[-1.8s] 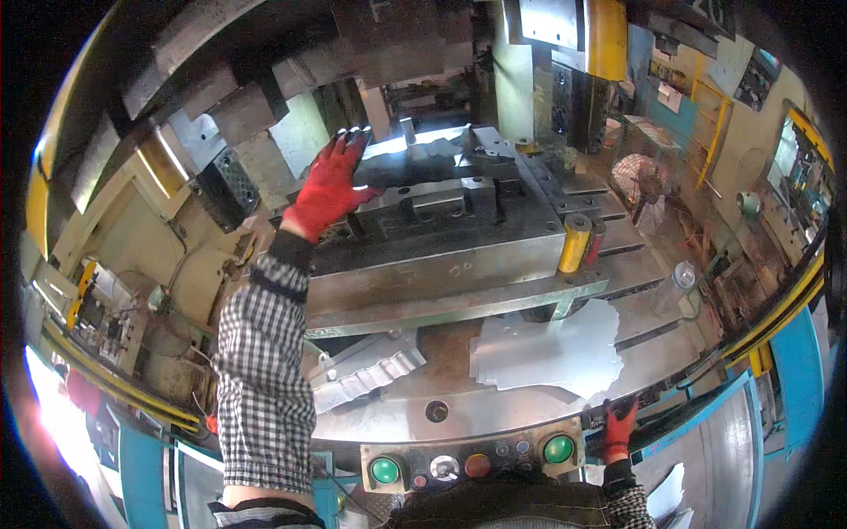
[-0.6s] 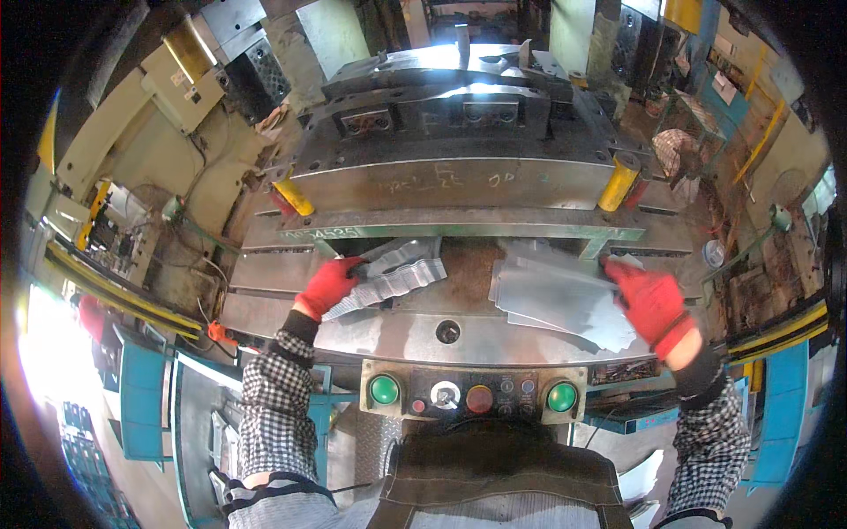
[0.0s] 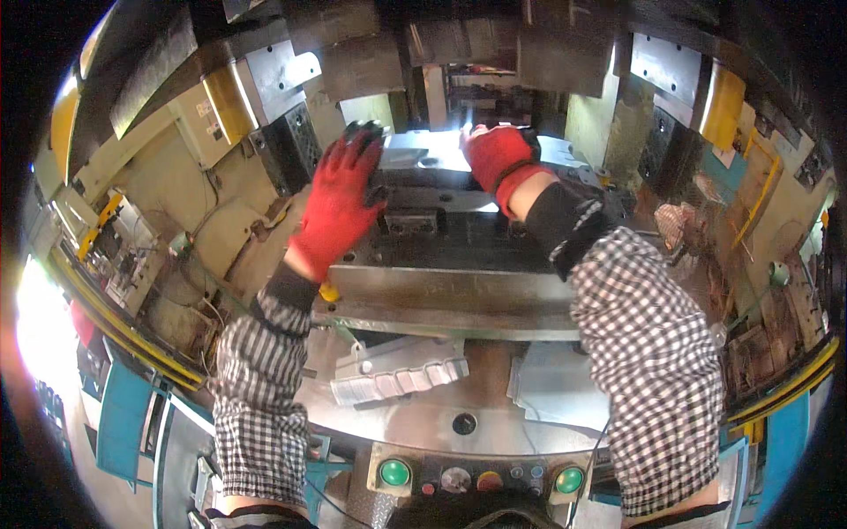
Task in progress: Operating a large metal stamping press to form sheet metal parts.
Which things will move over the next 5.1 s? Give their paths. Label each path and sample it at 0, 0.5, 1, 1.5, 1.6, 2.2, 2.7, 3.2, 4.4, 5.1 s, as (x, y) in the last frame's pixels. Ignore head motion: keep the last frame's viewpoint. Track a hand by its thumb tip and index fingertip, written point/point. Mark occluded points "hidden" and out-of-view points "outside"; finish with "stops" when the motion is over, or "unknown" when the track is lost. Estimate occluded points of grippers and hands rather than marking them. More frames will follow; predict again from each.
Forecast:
sheet metal part: (443, 149) (462, 162) (468, 165) (468, 165) (468, 165) (468, 165) (468, 165) (468, 165) (340, 357) (394, 355)
sheet metal part: (562, 386) (562, 386) (562, 386) (562, 386) (562, 386) (562, 386) (562, 386) (562, 386) (567, 394) (523, 189)
left hand: (375, 196)/(373, 140) (391, 171)/(405, 155) (364, 239)/(352, 190) (394, 475)/(377, 464) (389, 479)/(368, 468) (383, 470)/(363, 461) (385, 468)/(366, 461) (372, 448)/(366, 444) (270, 372)/(283, 350) (359, 376)/(383, 361)
right hand: (471, 148)/(469, 141) (487, 199)/(483, 168) (521, 224)/(525, 171) (561, 481)/(594, 452) (555, 480)/(590, 451) (551, 476)/(589, 451) (551, 475)/(591, 450) (570, 471)/(585, 446) (608, 410)/(600, 376) (640, 254)/(615, 216)

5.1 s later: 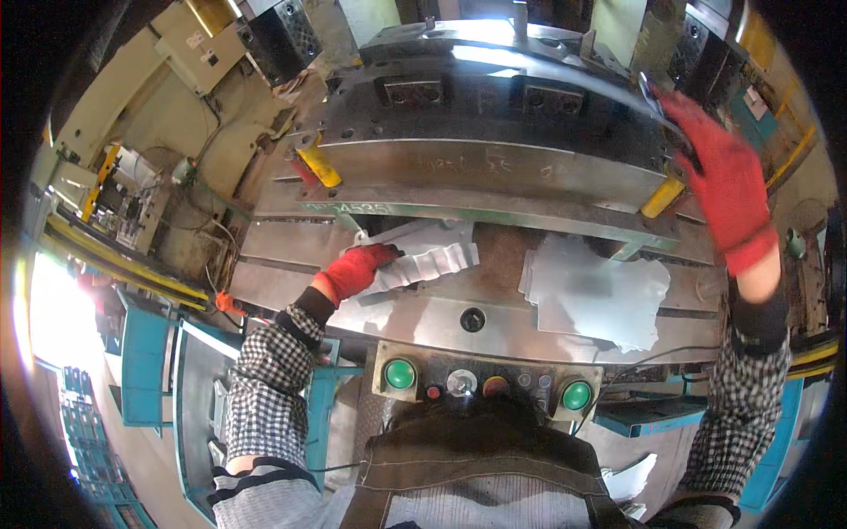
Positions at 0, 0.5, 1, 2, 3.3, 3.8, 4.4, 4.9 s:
sheet metal part: (556, 73) (474, 42) (488, 56) (495, 52) (495, 52) (495, 52) (502, 49) (277, 186)
left hand: (373, 269)/(399, 252) (388, 49)/(392, 3) (406, 49)/(418, 36) (366, 368)/(352, 354) (415, 343)/(409, 337) (404, 328)/(409, 319) (473, 59)/(483, 33) (272, 261)/(257, 239)
right hand: (685, 154)/(660, 102) (524, 37)/(514, 29) (535, 81)/(526, 45) (590, 406)/(607, 395) (561, 389)/(589, 385) (570, 399)/(595, 387) (619, 383)/(649, 360) (602, 347)/(616, 298)

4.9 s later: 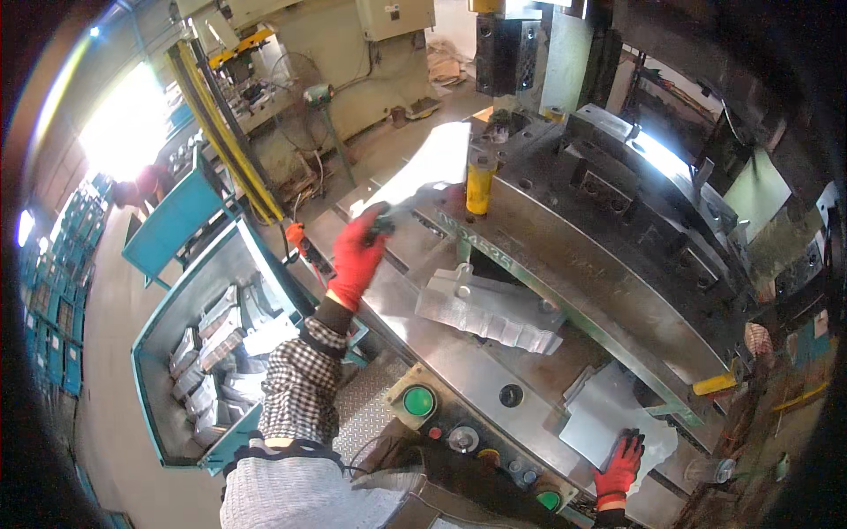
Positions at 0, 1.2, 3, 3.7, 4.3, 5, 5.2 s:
sheet metal part: (421, 172) (405, 257) stops
sheet metal part: (611, 421) (653, 154) (672, 179) stops
left hand: (382, 237)/(381, 209) (538, 164)/(553, 117) (405, 394)/(404, 376) (428, 395)/(414, 374) (430, 395)/(416, 374) (508, 368)/(497, 359) (656, 214)/(676, 155)
right hand: (590, 471)/(628, 437) (686, 164)/(682, 150) (553, 505)/(559, 503) (545, 435)/(557, 423) (538, 453)/(559, 438) (541, 500)/(572, 491) (541, 499)/(565, 495)

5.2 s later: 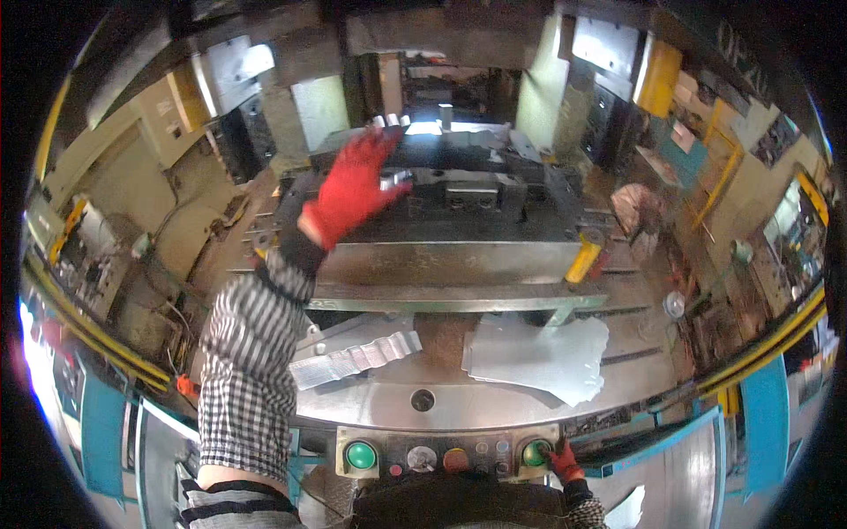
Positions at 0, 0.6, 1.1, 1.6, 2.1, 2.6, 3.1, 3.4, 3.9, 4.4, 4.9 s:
sheet metal part: (443, 140) (408, 144) (249, 331) (264, 339) (270, 347) stops
sheet metal part: (539, 357) (539, 357) (539, 364) (436, 212) (397, 136) (425, 146) (421, 147) (421, 147) (430, 146) (424, 146) (420, 141)
left hand: (407, 185)/(395, 127) (342, 183)/(343, 149) (257, 361)/(254, 359) (276, 353)/(270, 348) (323, 168)/(330, 133) (349, 156)/(364, 142) (281, 372)/(280, 370) (272, 338)/(271, 335) (348, 158)/(372, 133) (340, 160)/(368, 133) (293, 430)/(285, 422)
right hand: (541, 452)/(560, 433) (550, 399)/(572, 347) (574, 407)/(575, 363) (542, 246)/(512, 203) (438, 135)/(434, 131) (473, 192)/(473, 149) (572, 447)/(584, 443) (578, 338)/(589, 315) (486, 185)/(487, 150) (480, 190)/(481, 154) (611, 294)/(650, 262)

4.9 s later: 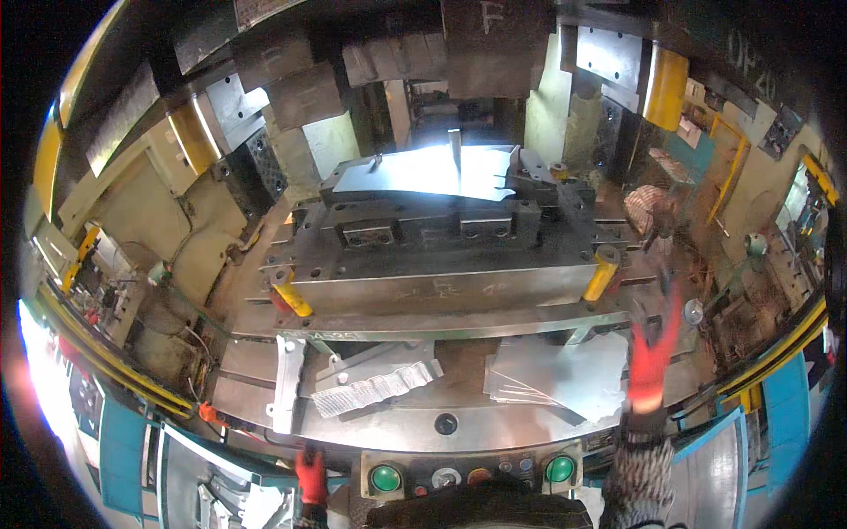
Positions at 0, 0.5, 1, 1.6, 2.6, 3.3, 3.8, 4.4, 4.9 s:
sheet metal part: (430, 173) (430, 173) (430, 173) hidden (477, 170) (258, 344) (296, 362) (298, 373) (298, 373)
sheet metal part: (560, 374) (560, 374) (560, 374) (560, 374) (560, 374) (558, 371) (522, 320) (417, 166) (441, 177)
left hand: (319, 453)/(312, 445) (388, 484)/(379, 476) (376, 472)/(370, 468) (375, 471)/(367, 465) (431, 186)/(439, 166) (260, 382)/(252, 376) (306, 375)/(302, 372) (347, 196)/(349, 155) (368, 188)/(380, 174)
right hand: (634, 320)/(672, 285) (560, 471)/(581, 454) (556, 466)/(578, 446) (556, 467)/(584, 452) (597, 449)/(615, 427) (594, 407)/(591, 372) (619, 359)/(592, 322) (463, 162)/(450, 151) (491, 215)/(476, 186)

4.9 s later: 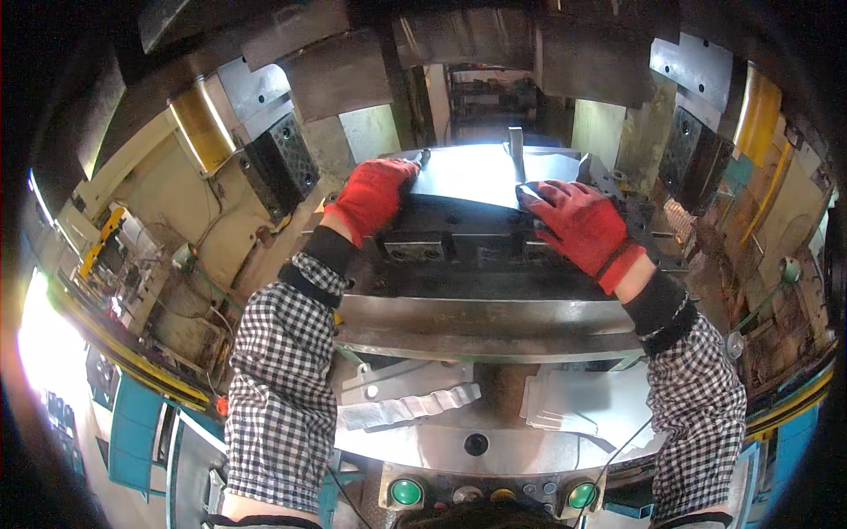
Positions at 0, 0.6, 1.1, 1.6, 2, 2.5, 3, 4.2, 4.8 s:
sheet metal part: (479, 176) (470, 173) (487, 163) (487, 163) (487, 163) (487, 163) (487, 163) (268, 308) (316, 363)
left hand: (398, 187)/(412, 171) (333, 411)/(327, 386) (380, 486)/(382, 480) (394, 490)/(378, 484) (396, 478)/(389, 476) (402, 481)/(394, 478) (384, 477)/(379, 468) (254, 377)/(243, 357) (314, 376)/(305, 374)
right hand: (541, 229)/(527, 194) (534, 225)/(525, 188) (614, 487)/(628, 481) (576, 491)/(598, 473) (567, 485)/(592, 473) (569, 487)/(596, 476) (570, 490)/(600, 473) (604, 441)/(630, 394) (611, 443)/(627, 404)

